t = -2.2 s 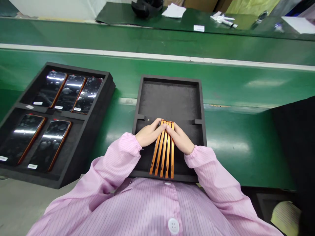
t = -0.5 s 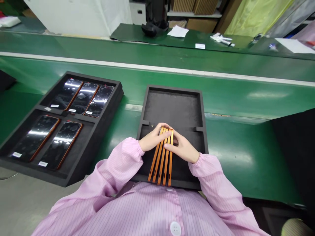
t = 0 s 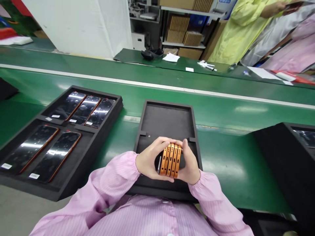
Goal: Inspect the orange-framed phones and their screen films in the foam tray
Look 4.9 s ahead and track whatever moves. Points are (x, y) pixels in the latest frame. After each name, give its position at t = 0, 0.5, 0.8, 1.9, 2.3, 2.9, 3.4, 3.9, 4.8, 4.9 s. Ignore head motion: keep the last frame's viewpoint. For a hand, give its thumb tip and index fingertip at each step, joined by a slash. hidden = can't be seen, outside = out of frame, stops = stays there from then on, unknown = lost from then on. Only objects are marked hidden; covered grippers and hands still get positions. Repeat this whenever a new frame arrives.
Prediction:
stack of orange-framed phones: (170, 161) (167, 164) (167, 166) (169, 157) (168, 161) (170, 165) (170, 164) (172, 160) (173, 169) (173, 169)
left hand: (172, 188)/(172, 142) (170, 196)/(159, 137) (168, 196)/(163, 138) (171, 183)/(168, 133) (169, 195)/(165, 139) (173, 193)/(170, 141) (175, 194)/(174, 157) (176, 188)/(174, 141) (176, 196)/(176, 150) (176, 195)/(177, 150)
right hand: (162, 174)/(186, 140) (161, 178)/(187, 145) (162, 180)/(184, 145) (162, 176)/(182, 136) (164, 181)/(176, 143) (164, 181)/(178, 147) (164, 181)/(178, 147) (165, 178)/(179, 143) (169, 176)/(173, 164) (169, 175)/(174, 159)

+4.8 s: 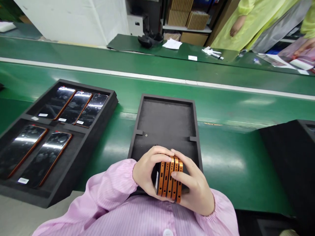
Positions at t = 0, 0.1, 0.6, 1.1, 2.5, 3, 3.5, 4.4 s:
stack of orange-framed phones: (169, 179) (169, 180) (168, 173) (164, 167) (171, 177) (178, 124) (176, 115) (198, 114)
left hand: (171, 210)/(173, 159) (171, 209)/(174, 159) (170, 203)/(169, 152) (169, 196)/(166, 150) outside (177, 148)/(187, 166) (151, 128)/(162, 137) (168, 128)/(170, 124)
right hand: (165, 185)/(169, 174) (164, 185)/(171, 169) (162, 183)/(184, 158) (159, 181)/(164, 152) (175, 177)/(173, 186) (179, 127)/(178, 133) (171, 113)/(170, 114) (192, 115)/(192, 104)

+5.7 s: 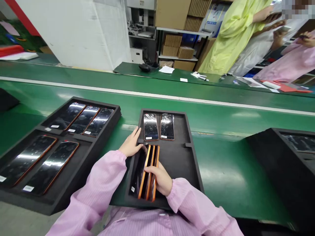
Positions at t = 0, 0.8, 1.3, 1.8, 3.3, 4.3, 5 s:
orange-framed phone: hidden (143, 165) (143, 165) (143, 165) (143, 165) (163, 159) (166, 154)
orange-framed phone: hidden (160, 168) (162, 170) (162, 170) (162, 170) (183, 165) outside
orange-framed phone: hidden (171, 172) (188, 168) (188, 173) outside outside outside
left hand: (143, 143)/(141, 128) (138, 139)/(141, 126) (138, 139)/(141, 127) unknown
right hand: (145, 169)/(146, 157) (161, 165)/(162, 161) (186, 162)/(185, 154) (204, 178)/(200, 166) outside (195, 174)/(195, 167) outside

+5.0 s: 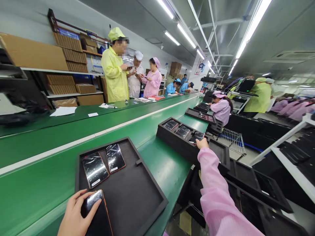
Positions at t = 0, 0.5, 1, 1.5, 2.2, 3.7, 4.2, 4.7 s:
orange-framed phone: (97, 215) (115, 199) (189, 155) (216, 149) (215, 149) (211, 134) stops
long black foam tray stack: (192, 142) (192, 142) (192, 142) (192, 142) (192, 142) (191, 132) (193, 127) (193, 128)
left hand: (97, 200)/(92, 195) (99, 173)/(98, 176) (128, 193)/(126, 184) (128, 198)/(128, 189) (127, 198)/(128, 190) (125, 204)/(128, 193) unknown
right hand: (195, 136)/(197, 137) (156, 167)/(154, 159) (200, 160)/(201, 155) (220, 150)/(224, 150) (210, 150)/(215, 151) (184, 145)/(184, 133) (186, 139)/(187, 129) (179, 142)/(182, 136)

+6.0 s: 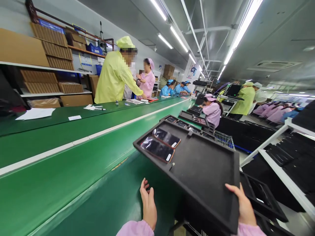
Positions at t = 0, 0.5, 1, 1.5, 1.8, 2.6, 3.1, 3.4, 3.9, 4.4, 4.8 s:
orange-framed phone: (157, 149) (169, 131) (177, 119) (177, 119) (177, 119) (177, 119) hidden hidden hidden hidden hidden
orange-framed phone: (166, 138) (176, 126) (183, 118) (183, 118) (183, 118) (183, 118) hidden hidden hidden hidden hidden
black foam tray: (192, 164) (193, 140) (194, 127) (192, 125) (188, 123) (139, 150) stops
left hand: (147, 187)/(144, 180) (149, 187)/(147, 182) (152, 187)/(148, 182) (151, 188)/(148, 183) (151, 188)/(148, 183) (150, 182)/(147, 177) outside unknown

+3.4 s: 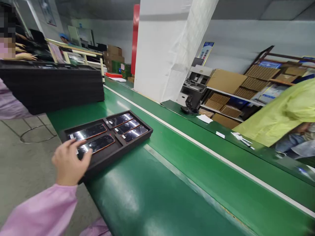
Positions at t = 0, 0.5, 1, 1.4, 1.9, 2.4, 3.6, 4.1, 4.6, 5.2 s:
black foam tray: (108, 134) (112, 136) (115, 148) (151, 183) (173, 208) (166, 192) (169, 183) stops
orange-framed phone: (88, 132) (88, 132) (89, 153) (127, 194) (149, 213) (145, 197) (142, 192) (140, 179) (137, 185) (139, 185)
left hand: (89, 147)/(83, 141) (94, 122)/(87, 124) (86, 139)/(84, 135) (122, 175)/(126, 162) (135, 195)/(146, 182) (156, 155)/(156, 151) (153, 156)/(156, 149) stops

